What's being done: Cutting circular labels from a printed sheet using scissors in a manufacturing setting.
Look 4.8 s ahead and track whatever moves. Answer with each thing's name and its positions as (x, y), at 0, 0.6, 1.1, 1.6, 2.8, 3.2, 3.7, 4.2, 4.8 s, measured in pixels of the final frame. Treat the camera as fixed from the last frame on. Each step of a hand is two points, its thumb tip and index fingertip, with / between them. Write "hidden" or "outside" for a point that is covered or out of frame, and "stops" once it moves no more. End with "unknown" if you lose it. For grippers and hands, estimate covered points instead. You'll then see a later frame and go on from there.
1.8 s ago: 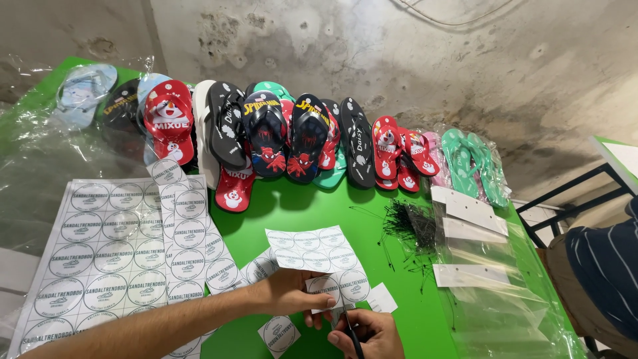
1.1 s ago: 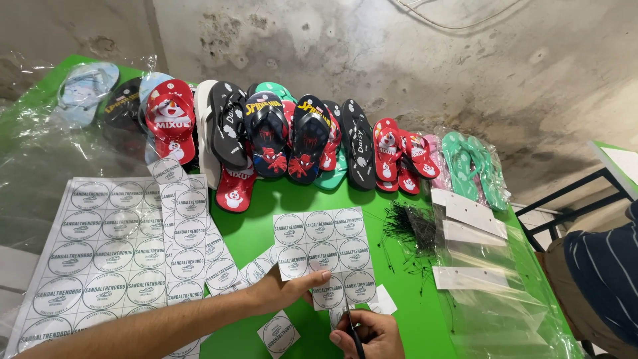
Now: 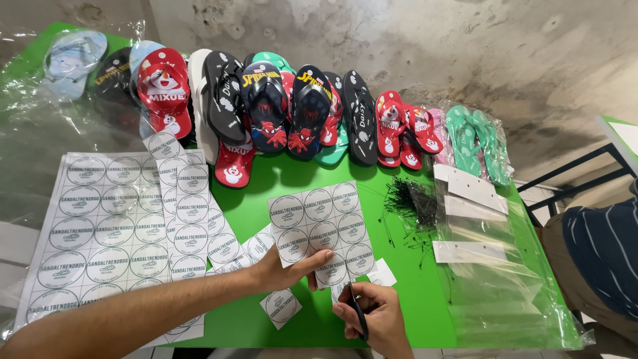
right hand: (332, 306)/(339, 308) (332, 305)/(340, 307) (331, 307)/(337, 307) (332, 312)/(339, 299) (332, 311)/(340, 295) (333, 313)/(350, 285) (333, 311)/(346, 296) (331, 311)/(347, 303) (332, 308)/(344, 297)

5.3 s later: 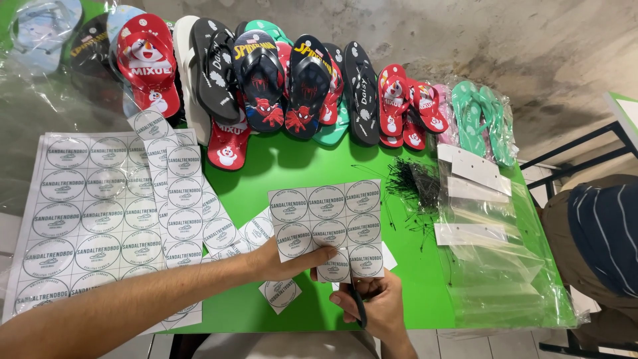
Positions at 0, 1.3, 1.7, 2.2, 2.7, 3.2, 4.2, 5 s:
black-handled scissors: (356, 295) (351, 291) (351, 289) (364, 287) (366, 289) (374, 283) (361, 295) (359, 295)
small printed label sheet: (326, 224) (312, 203) (312, 204) (305, 194) (329, 218) (352, 218) (353, 214) (353, 207)
single square-cut label: hidden hidden (328, 249) (322, 264) stops
left hand: (334, 250)/(332, 258) (327, 232)/(325, 241) (328, 231)/(328, 236) (307, 225)/(315, 242) (317, 247)/(313, 270) (325, 245)/(335, 232) (328, 250)/(346, 220) (329, 253)/(344, 218)
right hand: (331, 295)/(343, 280) (330, 302)/(347, 265) (328, 298)/(335, 264) (342, 289)/(350, 273) (345, 299)/(348, 267) (349, 288)/(357, 251) (338, 305)/(340, 296) (335, 300)/(344, 296)

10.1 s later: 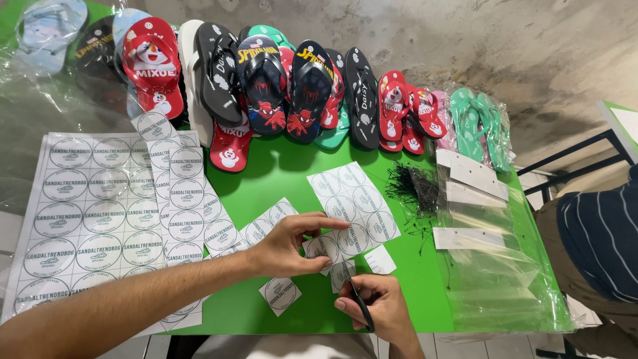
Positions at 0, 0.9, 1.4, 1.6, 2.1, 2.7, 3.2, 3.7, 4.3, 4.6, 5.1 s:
small printed label sheet: (353, 209) (354, 212) (356, 212) (356, 213) (356, 214) (357, 215) (356, 216) (356, 215) (356, 216) (358, 218) (359, 221)
left hand: (326, 256)/(348, 224) (329, 260)/(350, 227) (328, 261)/(351, 227) (329, 263)/(350, 228) (330, 265)/(350, 228) (331, 266)/(350, 231) (329, 260)/(349, 232) (330, 263)/(349, 233) (330, 264)/(350, 236) (331, 265)/(351, 239) (332, 268)/(351, 242)

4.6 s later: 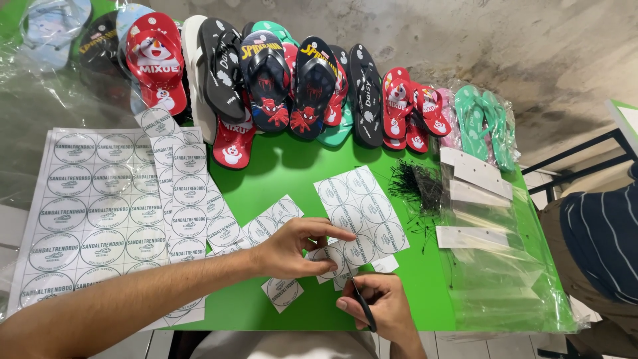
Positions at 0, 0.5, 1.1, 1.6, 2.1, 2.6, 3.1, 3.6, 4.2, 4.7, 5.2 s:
small printed label sheet: (361, 216) (362, 220) (362, 219) (363, 221) (363, 223) (364, 225) (364, 221) (365, 221) (365, 225) stops
left hand: (334, 263)/(354, 237) (335, 266)/(354, 240) (334, 269)/(356, 241) (336, 271)/(356, 242) (337, 275)/(357, 243) stops
right hand: (335, 301)/(345, 305) (334, 301)/(344, 305) (333, 302)/(344, 306) (333, 301)/(344, 305) (333, 303)/(341, 305) (333, 302)/(343, 305) (336, 302)/(351, 287) (339, 299)/(372, 284) (336, 301)/(348, 293) (335, 302)/(346, 295) (334, 303)/(347, 299)

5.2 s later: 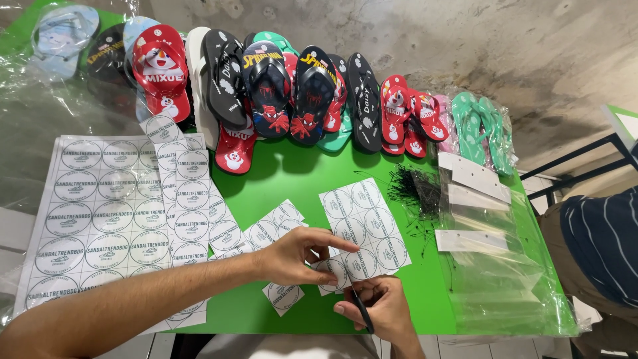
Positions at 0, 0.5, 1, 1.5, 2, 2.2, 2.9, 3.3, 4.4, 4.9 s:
black-handled scissors: (359, 302) (359, 303) (358, 304) (358, 303) (358, 302) (358, 303) (355, 301) (369, 289) (405, 279) (405, 279)
small printed label sheet: (365, 230) (366, 230) (367, 234) (366, 232) (366, 232) (366, 232) (357, 217) (353, 205) (363, 245) (359, 249)
single square-cut label: (334, 273) (334, 274) (335, 277) (335, 276) (335, 276) (335, 277) (324, 262) (318, 269) stops
left hand: (336, 282)/(357, 249) (335, 284)/(356, 250) (335, 284)/(358, 254) (335, 285)/(357, 252) (335, 286)/(356, 252) (334, 287)/(357, 253) (334, 266)/(352, 235) (331, 256)/(349, 228) (331, 258)/(344, 235) (332, 252)/(340, 249)
right hand: (334, 305)/(347, 302) (334, 306)/(348, 307) (333, 307)/(355, 314) (334, 305)/(357, 311) (333, 305)/(356, 311) (333, 306)/(353, 311) (333, 307)/(346, 283) (346, 293)/(365, 271) (383, 281)/(396, 255) (383, 280)/(393, 259)

